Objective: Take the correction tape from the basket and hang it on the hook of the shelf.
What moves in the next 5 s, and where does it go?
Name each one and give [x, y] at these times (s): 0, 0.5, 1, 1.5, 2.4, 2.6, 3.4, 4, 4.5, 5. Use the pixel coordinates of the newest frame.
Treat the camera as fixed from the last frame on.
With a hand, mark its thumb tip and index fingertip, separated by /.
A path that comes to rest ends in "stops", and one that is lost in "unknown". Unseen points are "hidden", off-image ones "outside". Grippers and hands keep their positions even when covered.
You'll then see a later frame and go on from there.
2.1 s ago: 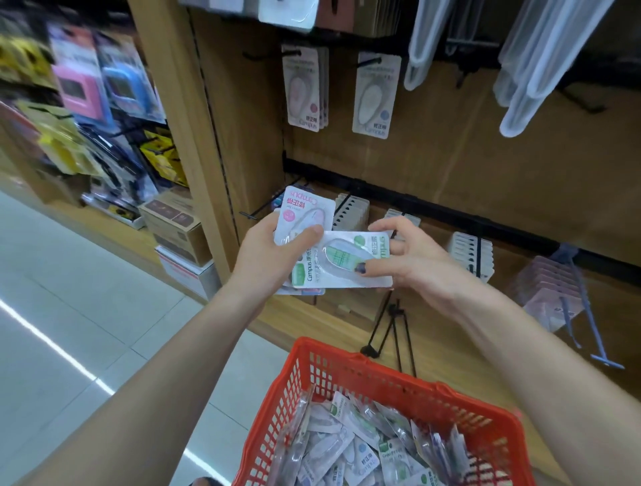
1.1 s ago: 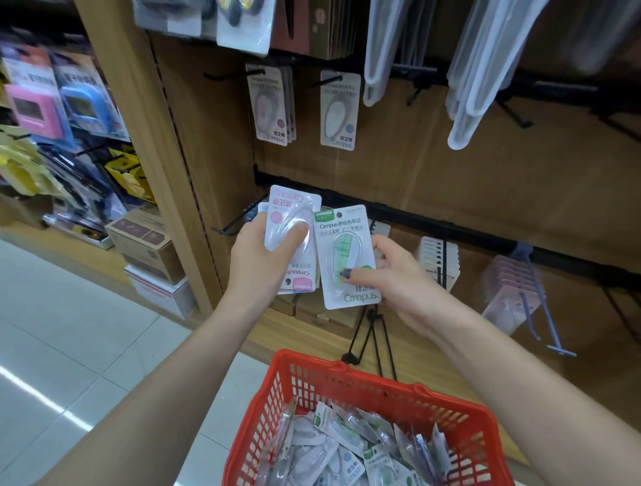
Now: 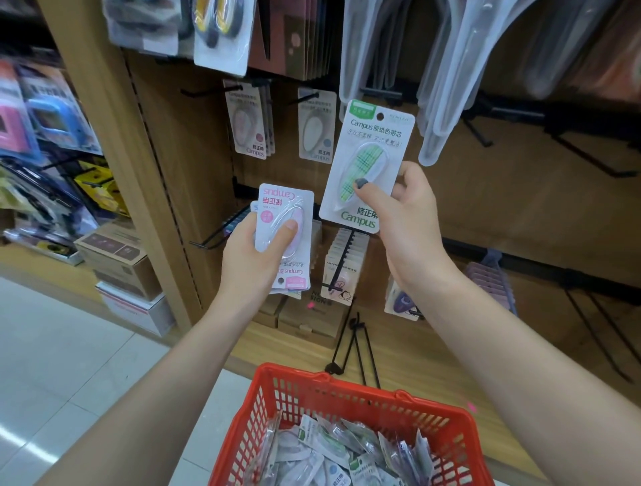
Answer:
green correction tape pack: [367, 166] [369, 162] [384, 140] stops
pink correction tape pack: [284, 236] [281, 234] [288, 235] [277, 233] [247, 232] [232, 230] [182, 136] [193, 133] [235, 120] [240, 120]
blue correction tape pack: [284, 294] [282, 293] [282, 291] [275, 290] [216, 222] [197, 201] [140, 203] [141, 213] [177, 203] [185, 199]
left hand: [288, 215]/[283, 210] [287, 214]/[280, 207] [292, 215]/[286, 208] [285, 214]/[281, 211] [242, 207]/[228, 203] [224, 201]/[214, 195] [148, 206]/[144, 189] [146, 213]/[146, 200] [185, 210]/[147, 174] [190, 204]/[161, 181]
right hand: [358, 185]/[369, 171] [359, 177]/[365, 172] [371, 150]/[382, 160] [304, 204]/[298, 219] [268, 258]/[276, 226] [246, 243]/[248, 224] [180, 158]/[190, 142] [185, 149]/[196, 134] [220, 135]/[239, 143] [192, 200]/[196, 190]

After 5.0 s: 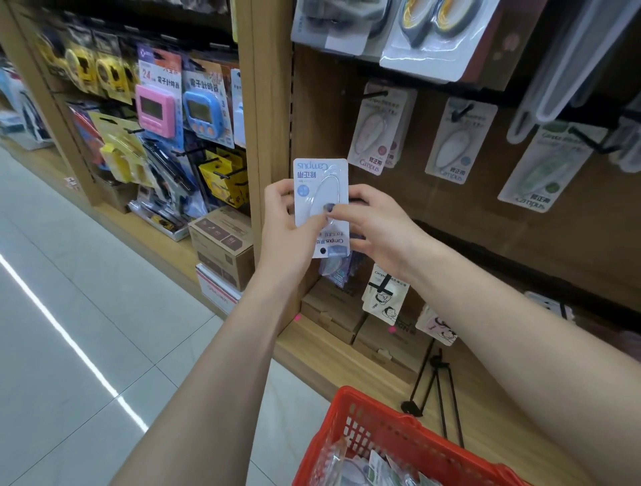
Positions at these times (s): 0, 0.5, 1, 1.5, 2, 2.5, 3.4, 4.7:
blue correction tape pack: [322, 207] [336, 206] [371, 195] [431, 170] [437, 171] [451, 145] [459, 146] [459, 146]
left hand: [323, 212]/[299, 185] [307, 204]/[293, 195] [319, 176]/[280, 147] [305, 179]/[254, 160] [274, 186]/[253, 158] [273, 187]/[253, 163] [408, 378]/[401, 367] outside
right hand: [327, 209]/[329, 198] [359, 208]/[381, 189] [370, 227]/[377, 206] [406, 187]/[426, 161] [412, 184]/[433, 163] [427, 150]/[444, 150] [524, 417]/[545, 416] outside

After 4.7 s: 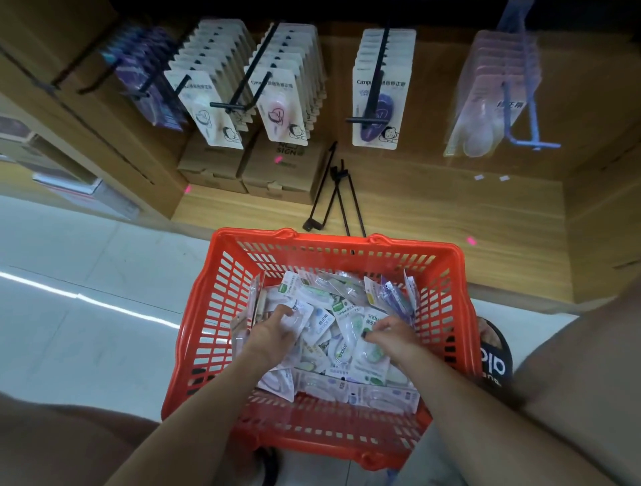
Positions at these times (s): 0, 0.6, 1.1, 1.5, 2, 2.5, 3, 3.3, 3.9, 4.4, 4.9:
green correction tape pack: [373, 346] [359, 349] [356, 355] [360, 361] [372, 356] [344, 287] [309, 193] [278, 162] [200, 87] [122, 45] [99, 30]
green correction tape pack: [351, 323] [348, 314] [347, 313] [352, 315] [347, 322] [313, 233] [261, 111] [234, 52] outside [193, 1] outside
blue correction tape pack: [292, 323] [304, 339] [306, 328] [305, 327] [296, 334] [242, 274] [210, 165] [202, 157] [172, 144] [154, 147] [138, 139]
blue correction tape pack: hidden hidden hidden hidden [320, 329] [275, 254] hidden hidden hidden hidden hidden
left hand: [288, 332]/[290, 315] [315, 327]/[290, 323] [313, 313]/[310, 314] [302, 315]/[301, 316] [301, 310]/[297, 320] [253, 248]/[262, 230] [204, 116]/[208, 117] [198, 107]/[190, 113] [153, 53]/[189, 74] [109, 43]/[133, 28] [108, 31]/[86, 3]
right hand: [365, 340]/[372, 332] [344, 343]/[369, 327] [343, 349]/[351, 337] [344, 352]/[351, 340] [351, 349]/[362, 326] [328, 289]/[321, 255] [290, 182]/[285, 147] [254, 134]/[255, 96] outside/[207, 44] outside/[190, 3] outside

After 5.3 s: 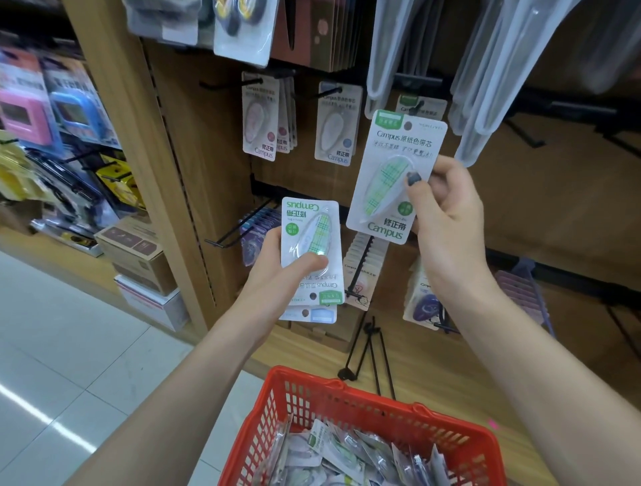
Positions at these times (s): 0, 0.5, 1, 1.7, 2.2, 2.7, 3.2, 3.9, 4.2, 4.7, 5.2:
green correction tape pack: [311, 251] [310, 248] [311, 246] [307, 241] [296, 240] [276, 235] [237, 227] [267, 228] [275, 228] [305, 242] [345, 263]
green correction tape pack: [396, 176] [394, 160] [397, 147] [415, 130] stops
blue correction tape pack: [309, 313] [309, 310] [311, 308] [314, 302] [322, 296] [314, 280] [269, 280] [286, 284] [302, 280] [312, 252] [322, 226]
blue correction tape pack: hidden hidden hidden [339, 244] [340, 242] [334, 206] [294, 150] [333, 126] stops
left hand: [323, 259]/[307, 229] [321, 259]/[309, 226] [321, 257]/[313, 227] [309, 251]/[312, 222] [305, 254]/[302, 214] [275, 229]/[275, 208] [242, 214]/[226, 205] [276, 219]/[262, 199] [286, 220]/[275, 200] [295, 232]/[277, 221] [353, 292]/[340, 257]
right hand: [413, 177]/[409, 167] [411, 166]/[409, 159] [410, 147]/[401, 153] [341, 224]/[321, 237] [337, 237]/[329, 230] [346, 202]/[344, 191] [311, 141]/[309, 136] [341, 117]/[346, 133] [323, 155]/[333, 179] [328, 273]/[328, 253] [351, 242]/[354, 249]

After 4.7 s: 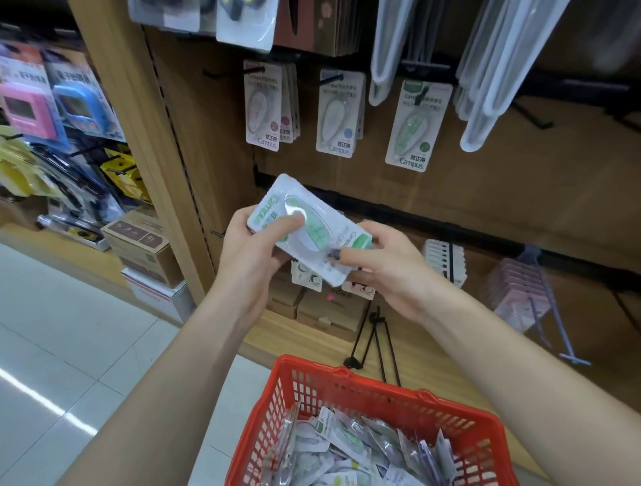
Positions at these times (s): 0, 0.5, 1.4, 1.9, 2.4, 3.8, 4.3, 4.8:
green correction tape pack: [311, 229] [346, 250] [395, 174] [391, 172] [389, 160] [413, 130] [401, 139] [401, 139]
blue correction tape pack: [320, 243] [322, 214] [274, 140] [280, 144] [280, 135] [323, 121] [318, 125] [318, 125]
left hand: [301, 220]/[282, 210] [359, 279]/[345, 245] [275, 151]/[270, 153] [283, 150]/[277, 156] [281, 140]/[278, 145] [326, 127]/[311, 122] [327, 156]/[297, 149] [369, 478]/[364, 452]
right hand: [334, 261]/[334, 242] [357, 229]/[360, 237] [399, 170]/[402, 141] [399, 166]/[408, 144] [398, 154]/[407, 134] [414, 126]/[418, 138] [421, 171]/[439, 164] [422, 441]/[424, 430]

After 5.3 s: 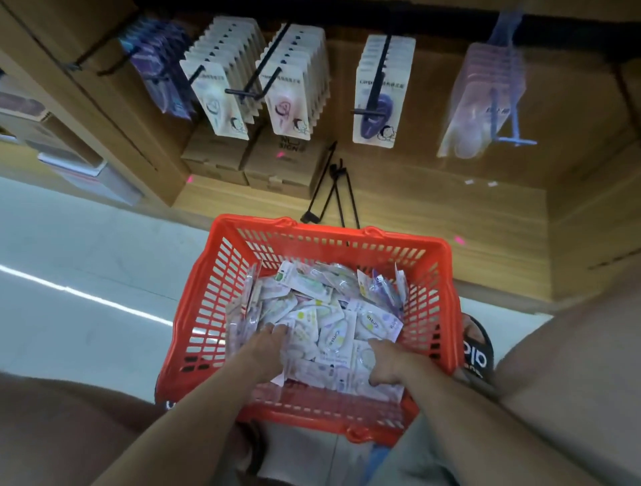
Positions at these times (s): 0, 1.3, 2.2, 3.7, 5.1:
blue correction tape pack: [375, 371] [379, 381] [365, 339] [319, 252] [256, 154]
yellow correction tape pack: hidden hidden hidden [292, 251] [267, 180]
blue correction tape pack: hidden hidden hidden [245, 203] [232, 157]
left hand: [274, 363]/[282, 327] [286, 371]/[304, 332] [266, 362]/[294, 344] [255, 234]/[260, 214] [240, 147]/[239, 155]
right hand: [373, 378]/[371, 334] [395, 376]/[387, 358] [377, 352]/[363, 343] [326, 283]/[307, 255] [295, 223]/[285, 180]

